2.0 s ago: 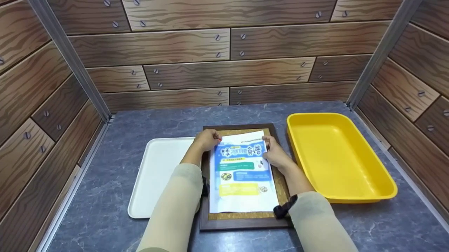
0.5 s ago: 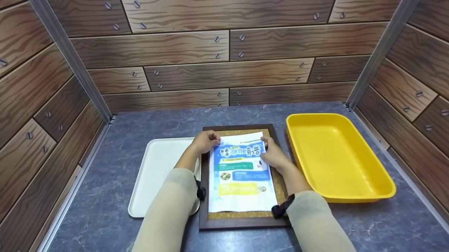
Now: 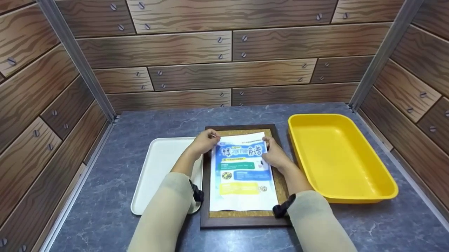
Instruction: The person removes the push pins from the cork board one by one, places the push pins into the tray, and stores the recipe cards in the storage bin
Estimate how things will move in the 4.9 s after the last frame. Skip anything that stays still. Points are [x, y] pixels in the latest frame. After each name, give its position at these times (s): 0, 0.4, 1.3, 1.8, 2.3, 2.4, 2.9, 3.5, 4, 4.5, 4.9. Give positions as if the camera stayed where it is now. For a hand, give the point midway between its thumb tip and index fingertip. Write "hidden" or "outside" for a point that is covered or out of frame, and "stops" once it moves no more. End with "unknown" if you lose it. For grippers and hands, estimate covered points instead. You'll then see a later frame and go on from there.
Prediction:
colorful printed recipe sheet: [243, 171] [242, 171] [242, 171] [242, 171] [243, 169] [244, 169] [248, 164] [262, 157] [280, 149] [297, 149] [302, 152]
red push pin: [216, 137] [216, 139] [212, 148] [204, 148] [199, 152] [198, 152] [192, 156] [182, 158] [178, 163] [176, 168] [175, 173]
left hand: [227, 142] [227, 143] [222, 153] [214, 153] [209, 158] [208, 158] [203, 160] [193, 161] [188, 166] [186, 172] [185, 178]
right hand: [269, 150] [269, 150] [269, 150] [269, 150] [268, 148] [269, 148] [273, 145] [285, 137] [304, 132] [320, 134] [325, 140]

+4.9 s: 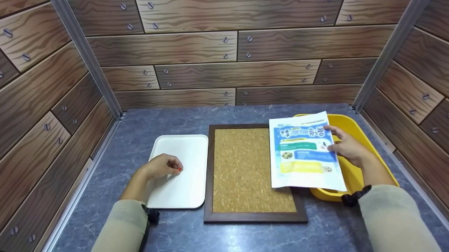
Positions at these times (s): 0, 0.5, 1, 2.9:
colorful printed recipe sheet: [304, 151] [317, 153] [331, 155] hidden
right hand: [328, 140] [340, 143] [353, 144] unknown

